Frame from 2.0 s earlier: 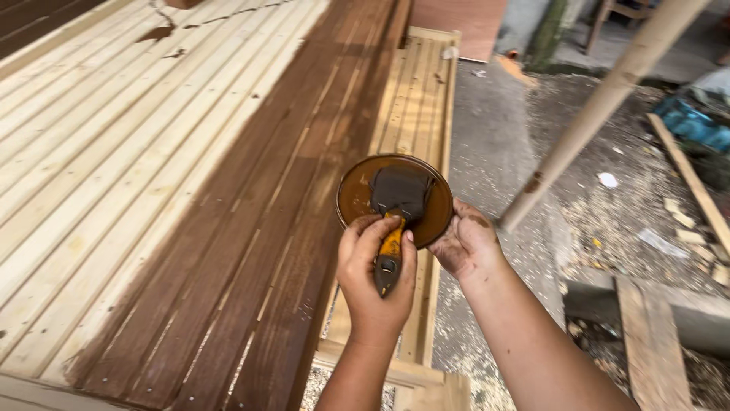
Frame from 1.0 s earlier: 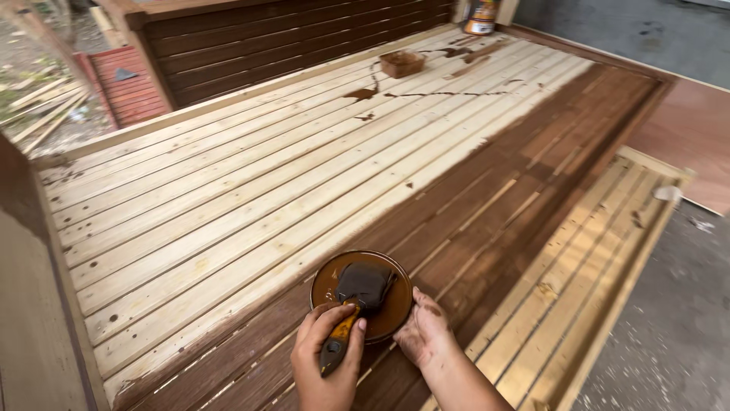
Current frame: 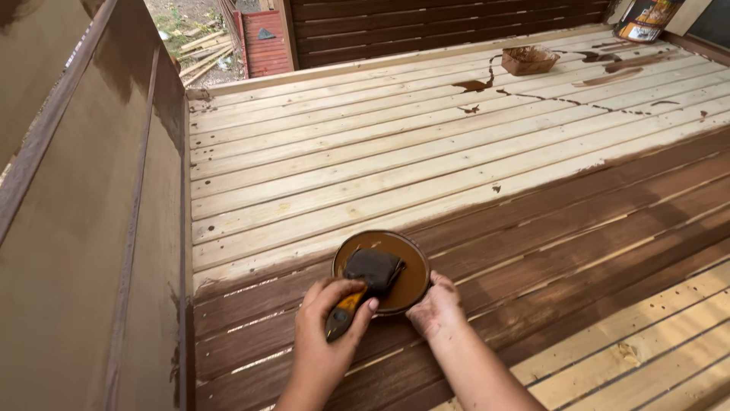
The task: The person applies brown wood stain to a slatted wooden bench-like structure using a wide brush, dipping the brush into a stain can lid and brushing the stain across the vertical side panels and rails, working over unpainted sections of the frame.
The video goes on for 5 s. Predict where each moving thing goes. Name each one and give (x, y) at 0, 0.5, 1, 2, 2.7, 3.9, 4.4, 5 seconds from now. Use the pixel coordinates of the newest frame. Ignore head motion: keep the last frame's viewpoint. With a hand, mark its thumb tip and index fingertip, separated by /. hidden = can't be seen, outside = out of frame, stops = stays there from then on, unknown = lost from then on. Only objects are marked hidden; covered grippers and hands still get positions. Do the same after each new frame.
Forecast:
cloth-wrapped brush with yellow handle: (360, 289) (372, 275) (363, 217) (332, 218) (233, 191) (81, 68) (94, 56) (117, 25)
round stain can lid: (381, 272) (392, 253) (377, 211) (342, 212) stops
left hand: (372, 300)/(362, 285) (384, 288)/(375, 266) (375, 220)/(359, 216) (339, 221)/(327, 218) (260, 219)/(248, 206) (124, 119)/(122, 106) (133, 109)/(134, 98) (150, 68)/(149, 61)
right hand: (432, 272)/(415, 262) (439, 260)/(420, 246) (398, 219)/(380, 208) (375, 201)/(358, 216) (356, 200)/(355, 209) (347, 192)/(346, 186) (258, 272)/(268, 215) (268, 279)/(276, 216)

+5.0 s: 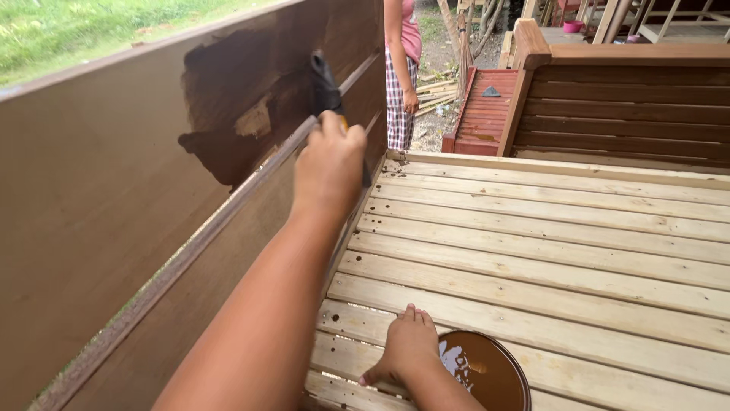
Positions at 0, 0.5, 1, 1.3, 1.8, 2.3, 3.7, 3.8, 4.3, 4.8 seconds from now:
cloth-wrapped brush with yellow handle: (334, 111) (332, 107) (219, 251) (300, 128) (291, 151) (243, 210) (337, 90) (334, 90) (270, 167) (371, 337)
left hand: (345, 151)/(347, 145) (347, 151)/(350, 144) (261, 306)/(255, 271) (311, 181)/(317, 164) (309, 207)/(314, 192) (284, 257)/(278, 235) (350, 131)/(357, 120) (346, 134)/(353, 121) (293, 223)/(293, 211) (383, 350)/(376, 324)
right hand: (365, 389)/(409, 314) (364, 387)/(408, 313) (361, 373)/(393, 309) (360, 349)/(391, 296) (361, 362)/(393, 302) (343, 362)/(376, 300) (371, 364)/(399, 304) (371, 368)/(397, 306) (368, 382)/(395, 317) outside/(532, 358)

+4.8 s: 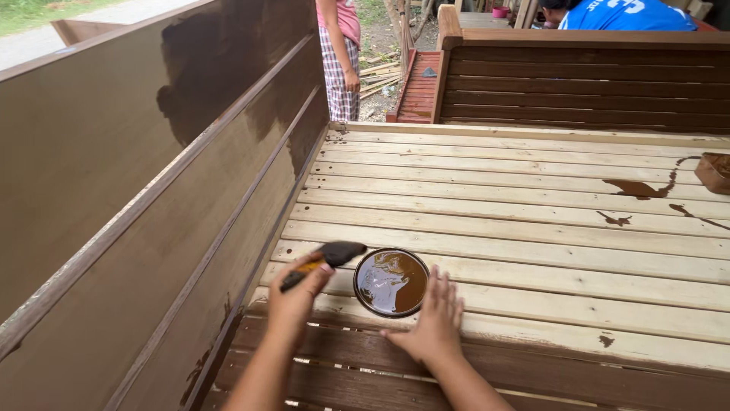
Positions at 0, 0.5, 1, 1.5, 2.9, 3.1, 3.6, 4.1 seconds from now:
cloth-wrapped brush with yellow handle: (318, 259) (376, 276) (388, 301) (324, 267) (273, 209) (286, 179) (260, 253) (288, 183)
round stain can lid: (391, 282) (391, 282) (391, 282) (391, 282) (391, 282) (391, 282) (387, 281) (337, 301)
left hand: (328, 266)/(322, 251) (384, 282)/(382, 277) (386, 315)/(391, 304) (298, 270)/(310, 268) (287, 238)/(286, 224) (298, 207)/(299, 200) (284, 281)/(281, 265) (298, 210)/(300, 198)
right hand: (380, 335)/(439, 265) (395, 321)/(458, 273) (391, 321)/(454, 277) (409, 314)/(452, 274) (416, 280)/(439, 260) (411, 273)/(437, 255) (413, 270)/(442, 254) (384, 269)/(394, 248)

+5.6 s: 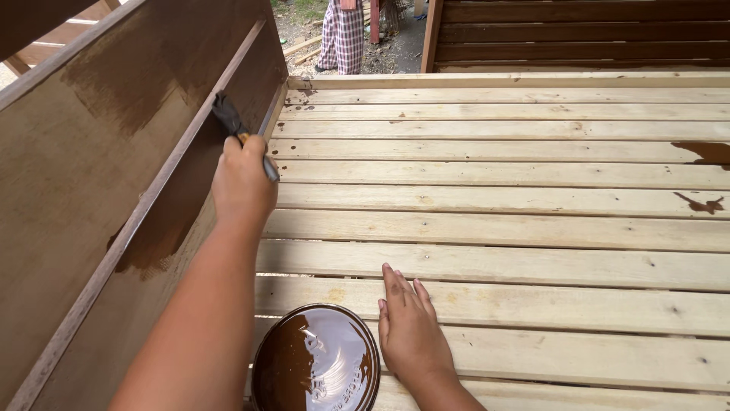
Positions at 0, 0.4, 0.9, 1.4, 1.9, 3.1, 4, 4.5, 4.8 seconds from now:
cloth-wrapped brush with yellow handle: (240, 131) (202, 229) (232, 177) (234, 199) (214, 242) (235, 295) (232, 207) (237, 213) (234, 238)
left hand: (268, 159)/(263, 151) (228, 263)/(222, 248) (255, 211)/(254, 198) (257, 238)/(256, 225) (239, 284)/(234, 263) (225, 348)/(187, 305) (241, 208)/(249, 228) (238, 222)/(250, 237) (230, 237)/(246, 247)

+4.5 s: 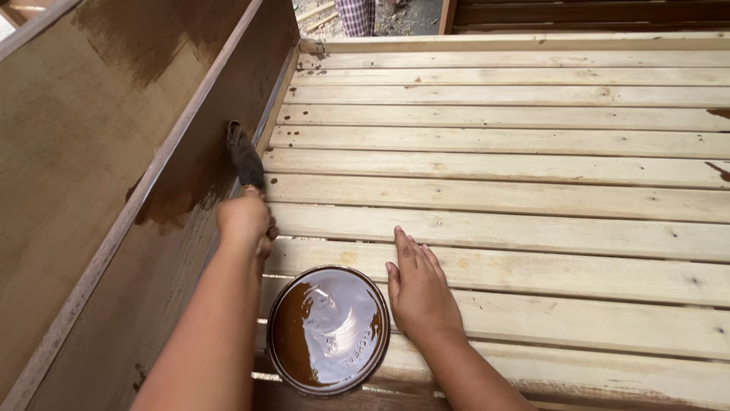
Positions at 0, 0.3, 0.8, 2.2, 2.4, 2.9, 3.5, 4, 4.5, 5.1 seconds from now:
cloth-wrapped brush with yellow handle: (251, 179) (248, 205) (263, 171) (297, 332) (292, 341) (228, 232) (241, 199) (240, 183) (251, 155) (259, 140)
left hand: (252, 189)/(264, 203) (244, 204)/(260, 214) (253, 186)/(268, 193) (282, 354)/(286, 317) (263, 362)/(275, 343) (242, 271)/(221, 256) (259, 220)/(242, 205) (258, 202)/(241, 190) (261, 189)/(247, 175) (271, 162)/(257, 147)
right hand: (390, 261)/(399, 229) (391, 263)/(399, 228) (390, 260)/(399, 227) (367, 270)/(400, 226) (382, 262)/(399, 225) (391, 261)/(398, 230) stops

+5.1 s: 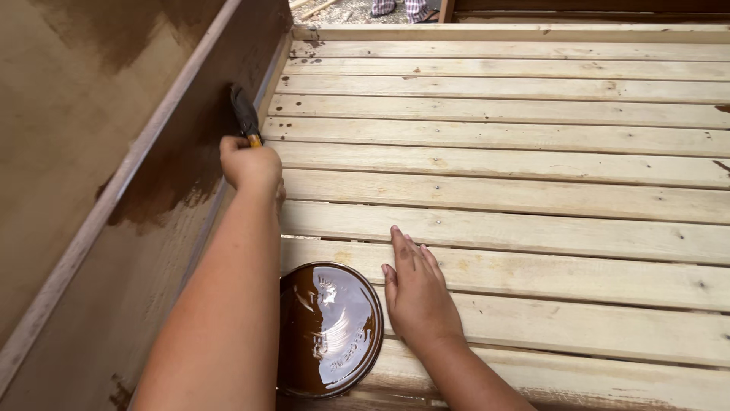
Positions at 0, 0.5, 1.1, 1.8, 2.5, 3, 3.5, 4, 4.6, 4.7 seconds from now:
cloth-wrapped brush with yellow handle: (251, 131) (186, 268) (219, 218) (195, 266) (252, 325) (315, 329) (218, 363) (213, 262) (211, 283) (223, 259)
left hand: (264, 155)/(249, 138) (200, 297)/(182, 285) (236, 248)/(214, 237) (209, 296)/(190, 281) (231, 382)/(241, 319) (283, 383)/(311, 332) (225, 390)/(219, 376) (213, 295)/(223, 291) (212, 291)/(221, 296) (221, 280)/(224, 289)
right hand: (386, 264)/(396, 228) (382, 258)/(392, 225) (383, 259)/(393, 225) (385, 260)/(393, 225) (379, 261)/(397, 221) (367, 269)/(400, 220) stops

